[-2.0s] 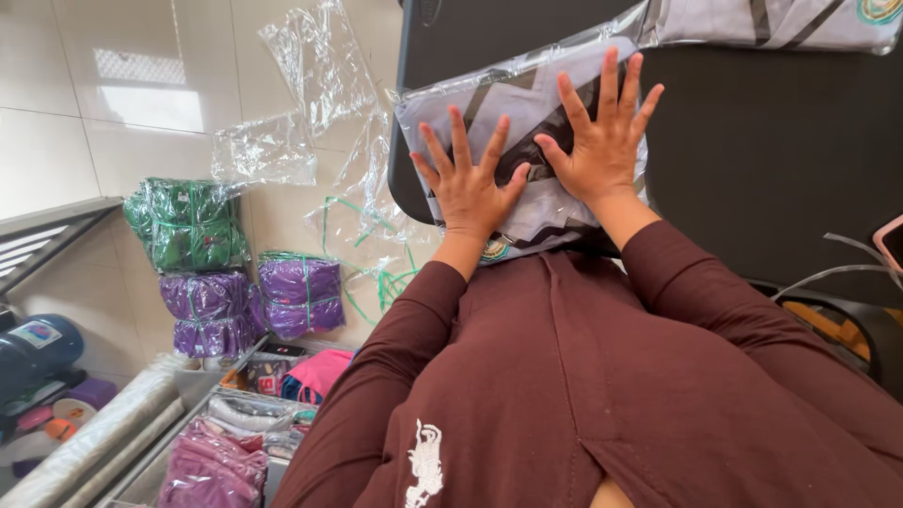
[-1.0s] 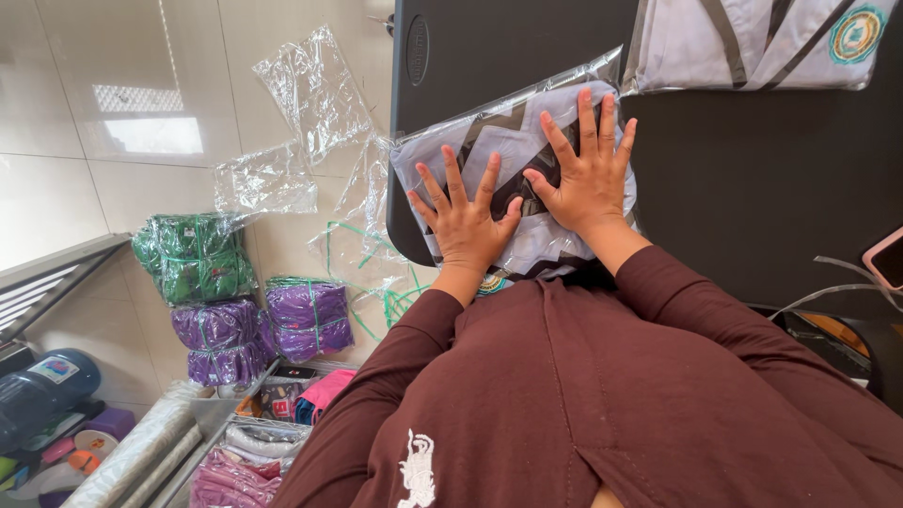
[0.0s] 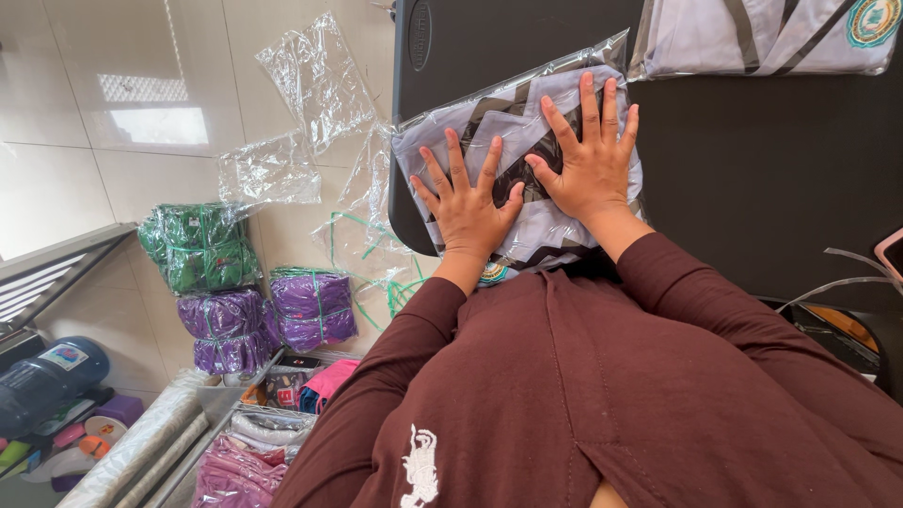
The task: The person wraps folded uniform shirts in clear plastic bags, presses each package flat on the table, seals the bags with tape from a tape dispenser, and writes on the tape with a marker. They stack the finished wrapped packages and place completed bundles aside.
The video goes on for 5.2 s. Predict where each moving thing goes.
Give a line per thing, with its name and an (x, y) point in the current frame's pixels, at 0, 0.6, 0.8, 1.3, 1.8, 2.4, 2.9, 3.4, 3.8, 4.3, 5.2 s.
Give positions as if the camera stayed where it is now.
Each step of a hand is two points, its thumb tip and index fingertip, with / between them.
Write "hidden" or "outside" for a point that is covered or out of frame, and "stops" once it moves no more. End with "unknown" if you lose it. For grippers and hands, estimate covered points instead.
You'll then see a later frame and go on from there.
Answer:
bagged lavender uniform shirt: (519, 167) (519, 168) (517, 167) (520, 165) (521, 156) (486, 144) stops
bagged lavender uniform shirt: (766, 34) (766, 34) (766, 34) (766, 34) (765, 104) (758, 120) (742, 120) (742, 115) (742, 118) (742, 118) (759, 118)
left hand: (519, 186)/(498, 138) (518, 186)/(496, 138) (517, 185)/(495, 137) (515, 174)/(491, 129) (494, 147)/(479, 108) (729, 122)/(757, 58) (700, 122)/(730, 57) (696, 119)/(727, 57) (698, 119)/(726, 57) (695, 119)/(724, 56) (689, 38)/(671, 9)
right hand: (529, 160)/(545, 99) (528, 159)/(543, 100) (527, 158)/(542, 98) (626, 106)/(641, 64) (801, 164)/(773, 160) (723, 122)/(798, 82) (700, 119)/(767, 83) (700, 120)/(764, 80) (699, 118)/(759, 80) (697, 117)/(755, 79) (801, 133)/(810, 138)

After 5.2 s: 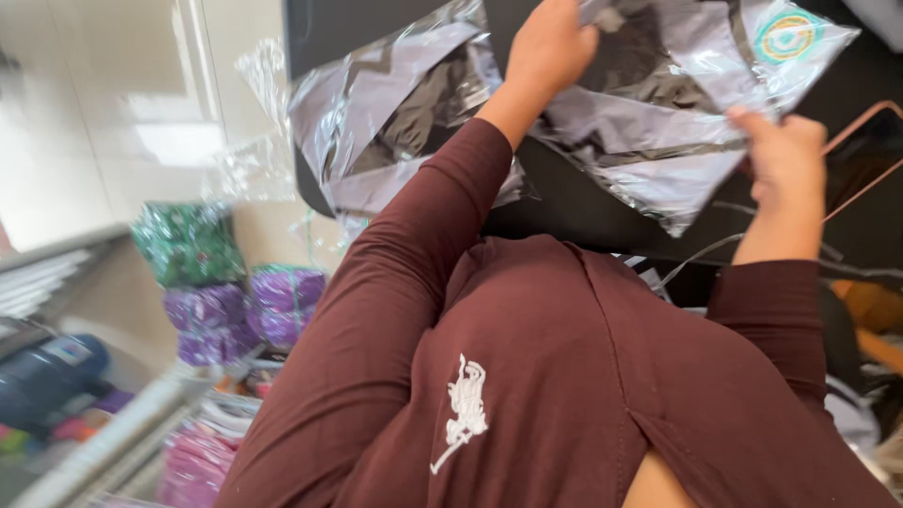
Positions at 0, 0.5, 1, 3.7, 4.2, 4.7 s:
bagged lavender uniform shirt: (677, 92) (412, 140) (415, 139) outside stops
left hand: (597, 15)/outside (356, 189)/(315, 160) (395, 162)/(358, 131) (451, 239)/(473, 237) (480, 276)/(495, 278) (581, 435)/(617, 449)
right hand: (741, 112)/(758, 119) (507, 90)/(540, 43) (456, 124)/(462, 67) outside unknown

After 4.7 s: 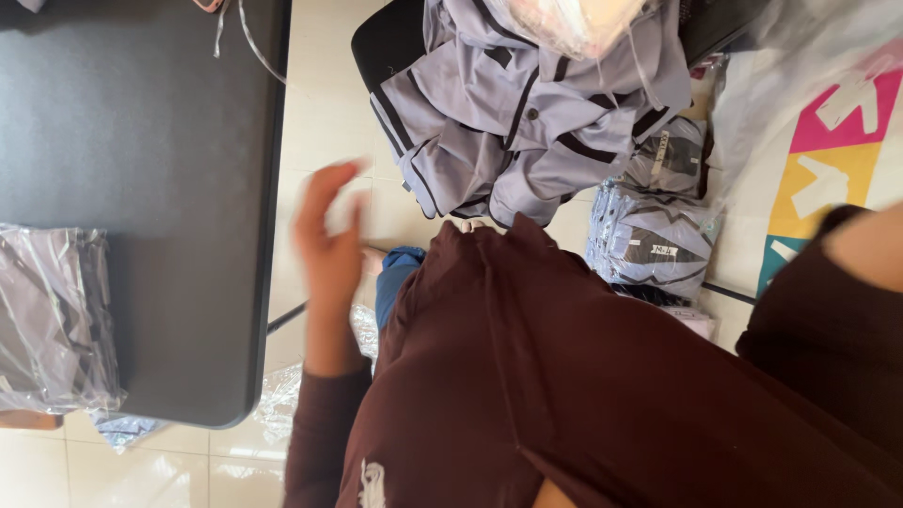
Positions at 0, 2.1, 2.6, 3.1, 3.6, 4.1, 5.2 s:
folded lavender uniform shirt: hidden hidden (135, 109) outside (197, 68) (235, 171) (130, 119)
clear plastic bag: (804, 78) outside outside outside (186, 212) (159, 229) (46, 134)
left hand: (365, 204)/(358, 168) (62, 213)/(95, 184) (124, 157)/(111, 163) (52, 197)/(1, 185) (259, 234)/(246, 229) (200, 188)/(207, 185) (56, 151)/(69, 111)

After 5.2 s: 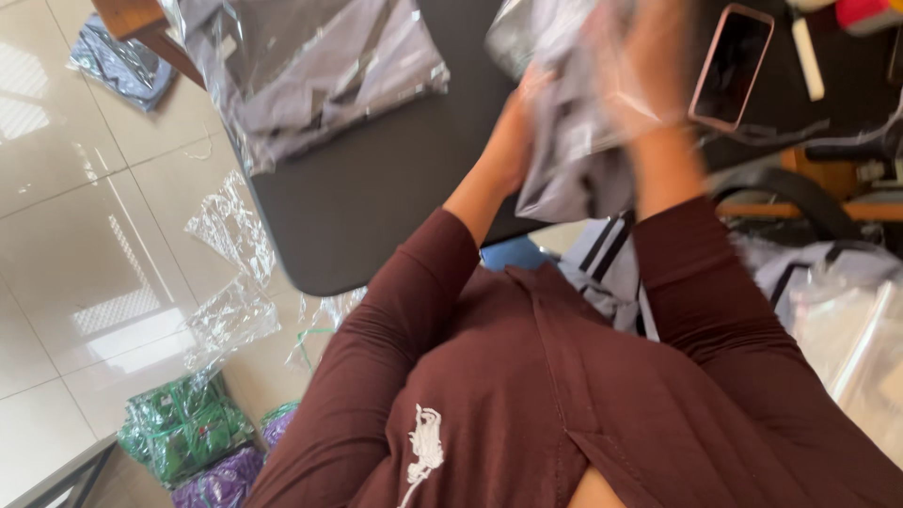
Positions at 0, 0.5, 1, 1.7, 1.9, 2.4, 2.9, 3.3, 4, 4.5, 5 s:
folded lavender uniform shirt: (578, 120) (532, 109) (618, 37) (557, 70) (535, 72) (540, 56) (531, 60) (536, 101) (547, 128) (556, 133) (545, 94)
clear plastic bag: (567, 92) (517, 62) outside (551, 38) (541, 49) (549, 54) (538, 63) (543, 101) (554, 133) (559, 143) (549, 91)
left hand: (534, 78)/(561, 60) (436, 136)/(473, 133) (644, 101)/(640, 51) (649, 133)/(634, 65) (671, 171)/(654, 121) (513, 139)/(463, 115) (509, 117)/(462, 111) (487, 201)/(444, 147) (474, 207)/(458, 208) (468, 193)/(463, 212) (539, 32)/outside
right hand: (563, 46)/outside (475, 152)/(454, 116) (600, 77)/(575, 56) (594, 96)/(548, 82) (609, 108)/(563, 93) (587, 106)/(551, 91) (543, 93)/(539, 93) (603, 195)/(619, 176) (630, 187)/(617, 162) (477, 204)/(483, 199) (558, 31)/outside

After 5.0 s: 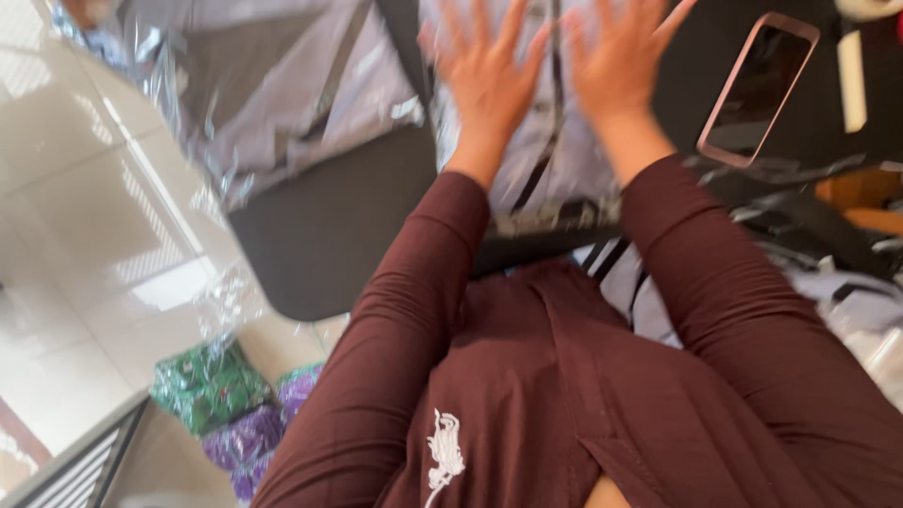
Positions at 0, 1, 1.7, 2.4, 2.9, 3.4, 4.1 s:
folded lavender uniform shirt: (543, 106) (524, 157) (552, 155) (549, 161) (540, 158) (532, 153) (529, 141)
clear plastic bag: (543, 116) (526, 168) (555, 166) (552, 172) (540, 170) (533, 158) (529, 143)
left hand: (537, 40)/(517, 1) (474, 199)/(453, 162) (445, 225)/(450, 214) (445, 236)/(450, 222) (439, 241)/(453, 222) (438, 223)/(440, 221) (523, 248)/(534, 227)
right hand: (563, 29)/outside (553, 144)/(558, 109) (461, 232)/(464, 230) (591, 218)/(594, 218) (738, 226)/(733, 219) (637, 195)/(641, 198) (629, 180)/(649, 165)

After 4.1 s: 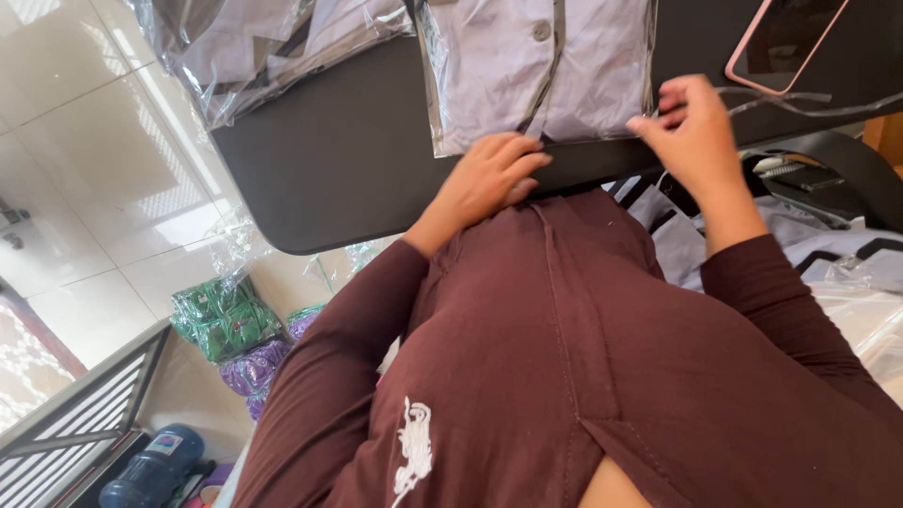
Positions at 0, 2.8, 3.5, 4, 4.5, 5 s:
folded lavender uniform shirt: (539, 68) outside stops
clear plastic bag: (539, 71) outside stops
left hand: (524, 187)/(536, 163) (601, 286)/(630, 307) (745, 412)/(792, 420) (758, 391)/(830, 391) (734, 453)/(821, 436) (701, 472)/(771, 484)
right hand: (646, 117)/(671, 100) (773, 442)/(793, 453) (784, 429)/(795, 432) (795, 458)/(801, 462) outside outside

